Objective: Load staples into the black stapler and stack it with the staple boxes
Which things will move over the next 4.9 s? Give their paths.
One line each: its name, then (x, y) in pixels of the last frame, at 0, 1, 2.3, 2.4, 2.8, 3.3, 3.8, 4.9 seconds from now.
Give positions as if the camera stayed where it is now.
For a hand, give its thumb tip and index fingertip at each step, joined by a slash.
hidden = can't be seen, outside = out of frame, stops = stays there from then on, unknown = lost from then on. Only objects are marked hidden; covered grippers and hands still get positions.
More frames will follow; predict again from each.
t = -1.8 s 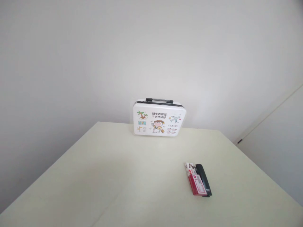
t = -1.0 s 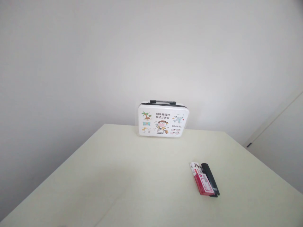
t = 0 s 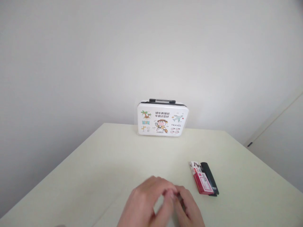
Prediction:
black stapler: (210, 178) (210, 178) (210, 178) (210, 178) (186, 177) (173, 176) (174, 177) (174, 179)
small white staple box with dark picture: (195, 165) (195, 165) (195, 165) (195, 165) (176, 164) (155, 164) stops
wide pale staple box with red logo: hidden hidden hidden hidden hidden hidden (151, 185) (155, 193)
red-edged white staple box: (198, 171) (198, 171) (198, 171) (198, 171) (179, 172) (154, 174) (134, 166) (132, 163)
red-edged white staple box: (205, 182) (205, 182) (205, 182) (205, 182) (181, 182) (156, 182) hidden (118, 186)
left hand: (162, 187)/(165, 179) (150, 179)/(147, 164) (182, 180)/(179, 174) (193, 174)/(189, 173) (178, 166)/(174, 171) (157, 182)/(153, 169) (135, 166)/(136, 161) (152, 200)/(152, 189)
right hand: (174, 196)/(170, 189) (160, 184)/(160, 168) (201, 175)/(198, 166) (216, 171)/(213, 166) (184, 174)/(180, 173) (173, 173)/(171, 171) (175, 175)/(172, 173) (176, 183)/(174, 176)

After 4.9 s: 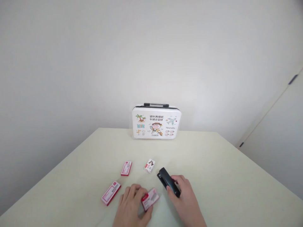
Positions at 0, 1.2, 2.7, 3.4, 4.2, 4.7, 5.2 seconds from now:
black stapler: (169, 182) (159, 187) (159, 187) (159, 188) (154, 184) (160, 183) (161, 170)
wide pale staple box with red logo: (150, 199) (154, 206) (150, 207) (156, 203) (134, 197) (121, 193) (141, 188)
left hand: (147, 206)/(147, 195) (145, 217)/(150, 201) (143, 216)/(147, 202) (147, 205)/(148, 196) unknown
right hand: (170, 187)/(168, 180) (161, 198)/(166, 212) (155, 209)/(150, 210) (176, 193)/(178, 193) (155, 188)/(155, 185) (161, 187)/(162, 186) (157, 164)/(158, 162)

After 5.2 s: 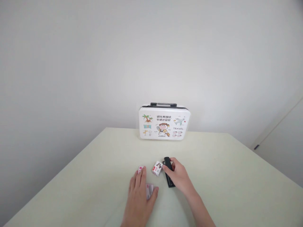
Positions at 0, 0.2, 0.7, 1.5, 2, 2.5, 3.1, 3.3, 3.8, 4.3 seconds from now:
black stapler: (169, 172) (163, 175) (146, 194) (119, 180) stops
small white staple box with dark picture: (157, 168) (152, 172) (139, 180) (114, 170) stops
wide pale staple box with red logo: (149, 191) (153, 189) (135, 188) (108, 188) stops
red-edged white staple box: (140, 171) (144, 171) (131, 180) (108, 171) stops
left hand: (154, 188)/(146, 169) (156, 185)/(151, 167) (136, 195)/(140, 177) (159, 192)/(159, 173) (162, 195)/(159, 175) stops
right hand: (165, 166)/(167, 163) (158, 170)/(159, 168) (144, 191)/(142, 180) (170, 188)/(169, 171) (171, 191)/(171, 175) stops

